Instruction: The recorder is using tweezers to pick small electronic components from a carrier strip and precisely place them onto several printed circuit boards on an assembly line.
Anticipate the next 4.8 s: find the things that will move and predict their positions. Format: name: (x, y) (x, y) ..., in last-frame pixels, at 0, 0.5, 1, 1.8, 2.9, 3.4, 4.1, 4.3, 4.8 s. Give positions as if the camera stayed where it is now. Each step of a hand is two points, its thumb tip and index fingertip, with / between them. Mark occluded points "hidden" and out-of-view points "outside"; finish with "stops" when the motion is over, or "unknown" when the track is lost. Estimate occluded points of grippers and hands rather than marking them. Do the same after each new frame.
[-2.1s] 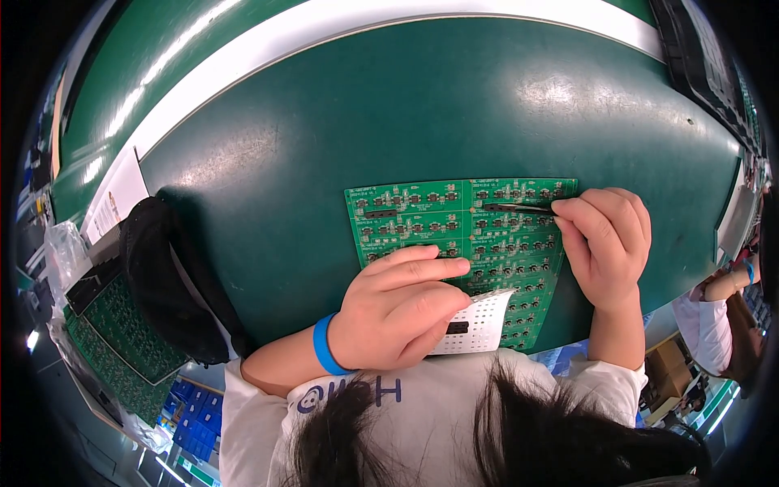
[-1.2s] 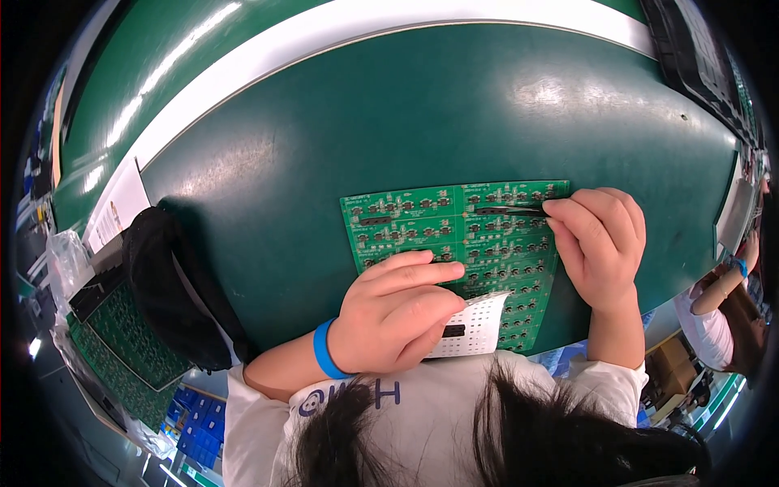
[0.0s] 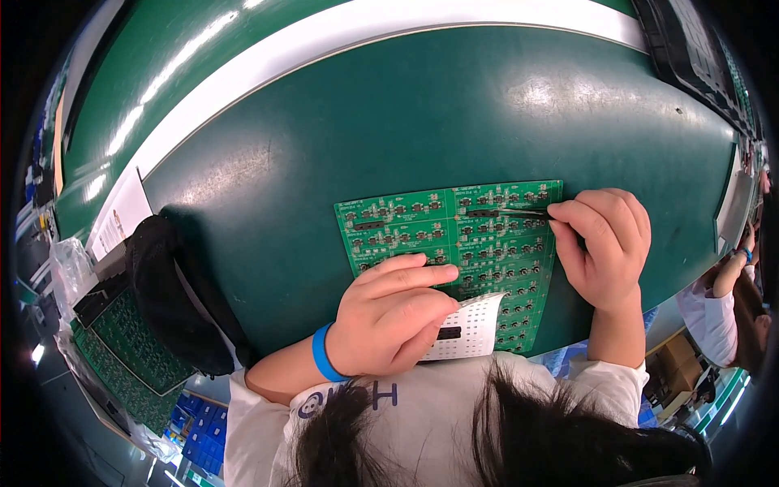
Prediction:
black tweezers: (528, 214) (528, 219) (529, 219) (599, 142) (660, 208) stops
white carrier sheet with black strips: (464, 329) (464, 329) (460, 317) (454, 302) (300, 376) (253, 377) (264, 338) (269, 319) (264, 277)
small black strip component: (482, 213) (482, 212) (483, 215) (449, 267) stops
right hand: (558, 218)/(563, 208) (554, 223)/(561, 212) (555, 224)/(560, 212) (609, 167)/(621, 148) outside outside unknown

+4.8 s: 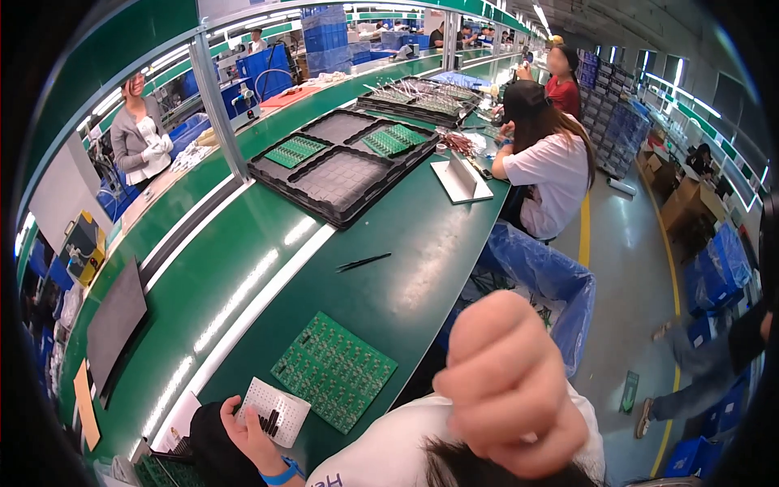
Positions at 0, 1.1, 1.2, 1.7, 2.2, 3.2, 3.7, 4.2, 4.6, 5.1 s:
black tweezers: (364, 262) (369, 263) (368, 263) (380, 246) hidden hidden hidden hidden (618, 348) (271, 332)
white carrier sheet with black strips: (273, 413) (272, 412) (272, 412) (274, 411) (282, 388) (272, 413) (266, 414) (267, 408) (267, 395) (274, 393)
left hand: (247, 407)/(237, 398) (251, 409)/(239, 401) (250, 409)/(238, 401) (258, 419)/(241, 410) (272, 389)/(260, 381) (253, 413)/(234, 405) (242, 413)/(222, 406) (247, 412)/(245, 406) (245, 399)/(245, 389) (262, 394)/(235, 382)
right hand: (459, 441)/(469, 441) (381, 263)/(382, 259) (381, 262)/(382, 260) (389, 251)/(390, 246) (430, 137)/(433, 132) (506, 82)/(513, 80) (508, 93)/(512, 93) (358, 270)/(357, 277) (599, 413)/(563, 433) (277, 356)/(271, 336)

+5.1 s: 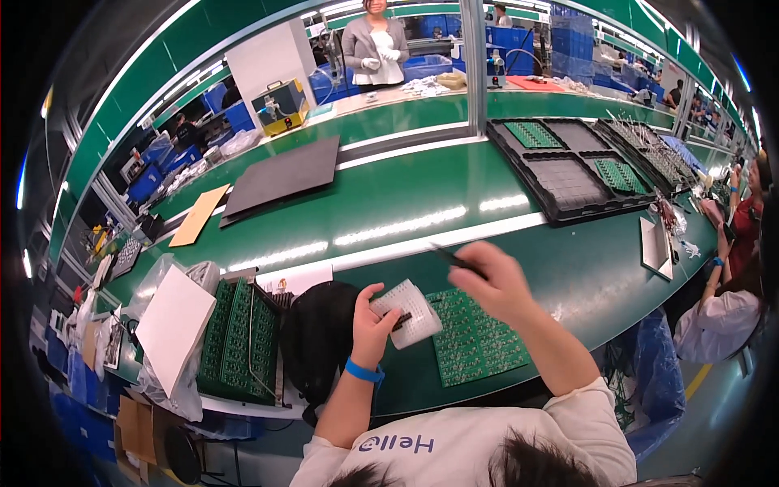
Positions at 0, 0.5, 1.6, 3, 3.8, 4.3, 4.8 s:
black tweezers: (463, 263) (451, 283) (441, 300) (452, 290) stops
white carrier sheet with black strips: (407, 315) (432, 320) (425, 324) (416, 307) stops
left hand: (397, 309)/(379, 285) (426, 332)/(412, 301) (415, 336)/(405, 316) (410, 325)/(404, 313) (409, 327)/(411, 318) (409, 331)/(418, 318) (408, 333)/(419, 318)
right hand: (459, 283)/(461, 266) (441, 301)/(444, 298) (449, 305)/(451, 298) (452, 292)/(454, 288) stops

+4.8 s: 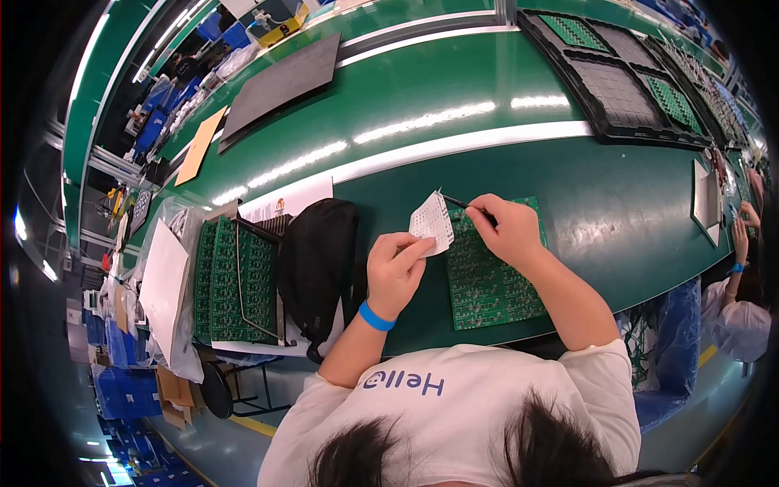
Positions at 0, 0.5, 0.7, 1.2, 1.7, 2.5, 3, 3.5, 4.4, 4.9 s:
white carrier sheet with black strips: (430, 226) (431, 228) (431, 228) (431, 229) (430, 227) (428, 228) (430, 229) (426, 225) (432, 225) (409, 212)
left hand: (419, 256)/(431, 241) (421, 257)/(430, 244) (421, 257)/(429, 243) (419, 250)/(421, 239) (420, 252)/(420, 240) (420, 252)/(423, 240) (422, 253)/(425, 241) (420, 243)/(418, 231) (427, 243)/(422, 232) (401, 230)/(394, 218)

